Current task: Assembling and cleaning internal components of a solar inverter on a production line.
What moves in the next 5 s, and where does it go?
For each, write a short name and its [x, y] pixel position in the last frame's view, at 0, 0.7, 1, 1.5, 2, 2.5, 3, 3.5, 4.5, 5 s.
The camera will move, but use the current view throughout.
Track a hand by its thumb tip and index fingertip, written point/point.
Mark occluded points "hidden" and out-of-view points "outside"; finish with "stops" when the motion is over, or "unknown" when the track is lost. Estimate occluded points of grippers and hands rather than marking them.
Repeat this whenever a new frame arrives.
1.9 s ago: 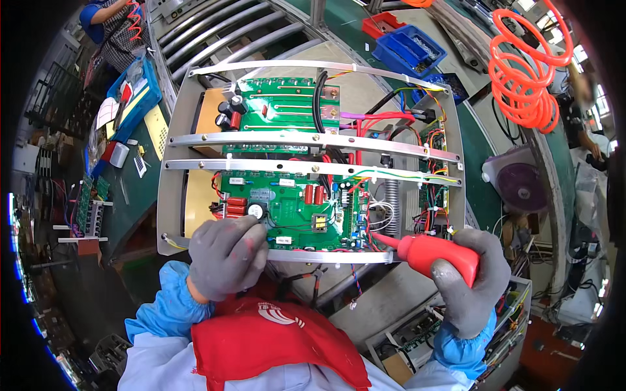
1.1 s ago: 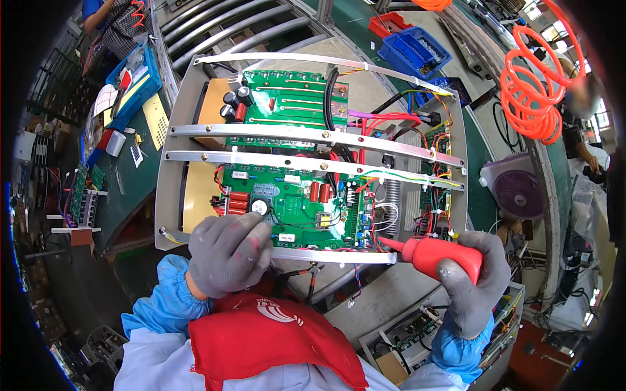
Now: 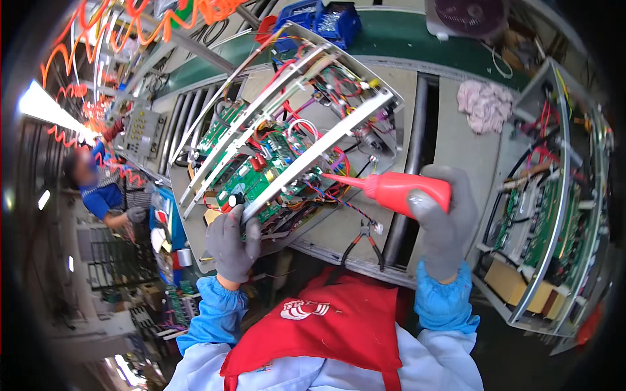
red squeeze glue bottle: [403, 193] [379, 191] [383, 186] [382, 175] [388, 201] [380, 242] [324, 287] [285, 286] [188, 232] [187, 236]
twisted red-blue wire with white connector: [350, 207] [350, 207] [350, 207] [350, 207] [350, 207] [350, 207] [350, 207] [355, 204] [334, 145] [322, 155]
left hand: [254, 222]/[242, 209] [249, 219]/[236, 206] [249, 220]/[235, 206] [249, 221]/[234, 208] [248, 222]/[238, 206] [257, 219]/[242, 203] [335, 312]/[338, 276] [298, 305]/[298, 278] [192, 226]/[185, 217] [191, 229]/[185, 228]
right hand: [418, 194]/[431, 173] [391, 197]/[399, 182] [392, 191]/[401, 176] [394, 178]/[398, 159] [402, 209]/[412, 190] [391, 258]/[407, 234] [358, 283]/[336, 277] [370, 223]/[390, 212] [338, 149]/[335, 130] [312, 160]/[309, 146]

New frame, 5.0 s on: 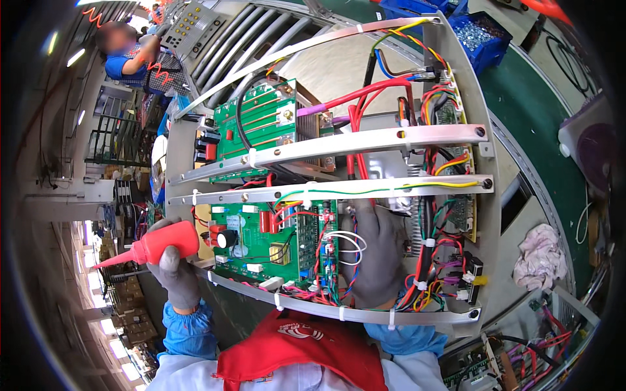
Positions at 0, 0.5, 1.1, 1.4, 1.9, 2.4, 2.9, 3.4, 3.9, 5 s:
twisted red-blue wire with white connector: [356, 266] [358, 270] [359, 254] [360, 246] [361, 232] hidden hidden hidden hidden hidden
right hand: [346, 225]/[354, 203] [347, 226]/[351, 209] [348, 223]/[343, 201] [349, 216]/[347, 194] [354, 216]/[356, 194] [334, 220]/[332, 204] [339, 220]/[338, 210] [340, 217]/[344, 207] stops

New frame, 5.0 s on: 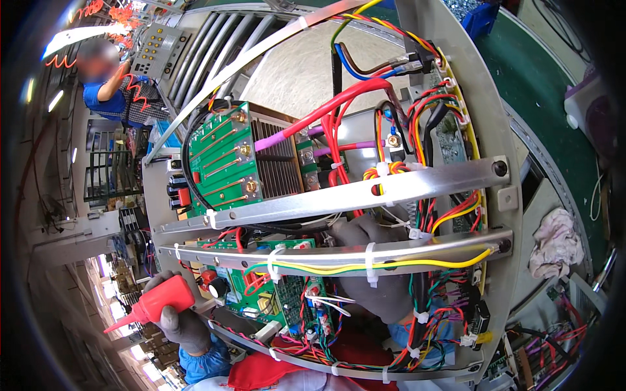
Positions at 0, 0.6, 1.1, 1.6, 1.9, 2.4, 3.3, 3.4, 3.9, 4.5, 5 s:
left hand: [166, 308]/[157, 273] [165, 309]/[157, 274] [167, 311]/[158, 276] [169, 312]/[158, 276] [168, 309]/[159, 274] [168, 309]/[158, 273] [167, 309]/[157, 273] [168, 309]/[158, 273] [170, 307]/[158, 273] [181, 301]/[169, 269] [153, 305]/[151, 291]
right hand: [332, 251]/[337, 236] [332, 245]/[337, 226] [334, 244]/[340, 226] [340, 251]/[345, 233] [335, 252]/[342, 234] [335, 253]/[331, 236] [322, 259]/[329, 231] [312, 256]/[317, 225] [314, 262]/[321, 229] [347, 245]/[355, 223] [386, 226]/[393, 209]

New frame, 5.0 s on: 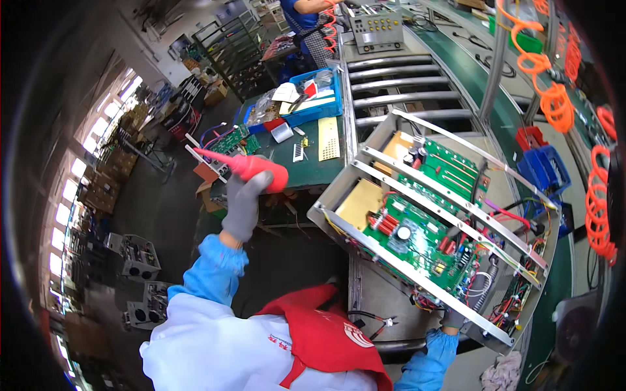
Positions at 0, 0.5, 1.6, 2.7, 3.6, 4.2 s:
red squeeze glue bottle: [254, 171] [298, 164] stops
open metal inverter chassis with circuit boards: [440, 220] [440, 220] [450, 201] stops
left hand: [265, 177]/[265, 164] [305, 175]/[299, 163] [347, 158]/[343, 144] [416, 252]/[423, 241] [432, 267]/[436, 252] [441, 230]/[445, 218]
right hand: [453, 284]/[461, 279] [471, 293]/[473, 287] [444, 285]/[451, 287] [391, 301]/[409, 286] [545, 249]/[550, 238] [542, 226]/[548, 207]

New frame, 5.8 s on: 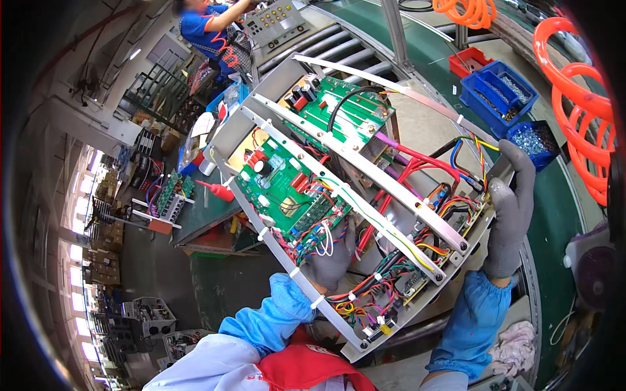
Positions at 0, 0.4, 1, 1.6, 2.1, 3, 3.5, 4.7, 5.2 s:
red squeeze glue bottle: [221, 192] [221, 192] [221, 192] [221, 192] [262, 237] [338, 273] [330, 266] [311, 282] [297, 226]
open metal inverter chassis with circuit boards: [350, 191] [351, 190] [349, 190] [321, 174] [321, 174] [367, 176] [356, 178] [362, 180] [362, 180]
left hand: [352, 222]/[351, 213] [350, 232]/[350, 215] [349, 240]/[348, 229] [228, 197]/[212, 193] [217, 240]/[246, 231] [265, 187]/[273, 178] [262, 197]/[271, 186] [306, 313]/[311, 307] [297, 270]/[310, 269]
right hand: [499, 189]/[504, 149] [500, 192]/[505, 150] [502, 189]/[508, 147] [522, 322]/[541, 293] [242, 260]/[267, 251] [321, 294]/[347, 304] [316, 297]/[340, 298] [310, 322]/[321, 323] [302, 295]/[298, 291]

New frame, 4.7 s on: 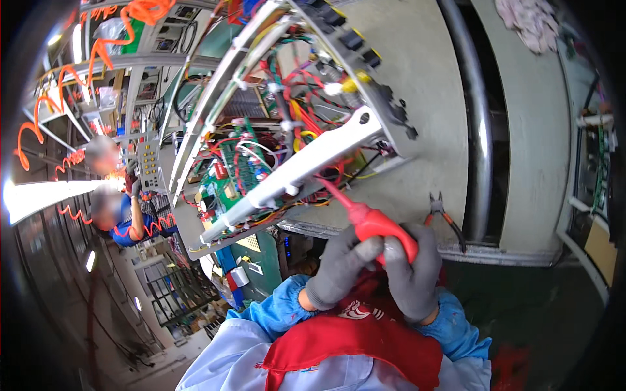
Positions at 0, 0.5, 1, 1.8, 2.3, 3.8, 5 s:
red squeeze glue bottle: [379, 229] [314, 215] [300, 210] [293, 216] [293, 210] [347, 252] [398, 207]
left hand: [376, 240]/[384, 235] [313, 223]/[332, 212] [293, 206]/[313, 198] [287, 201]/[307, 196] [279, 199]/[300, 195] [316, 281]/[332, 276] [347, 250]/[367, 242]
right hand: [390, 241]/[404, 230] [339, 231]/[341, 236] [321, 211]/[319, 215] [310, 219]/[315, 224] [308, 213]/[309, 216] [328, 287]/[325, 287] [367, 267]/[357, 262]

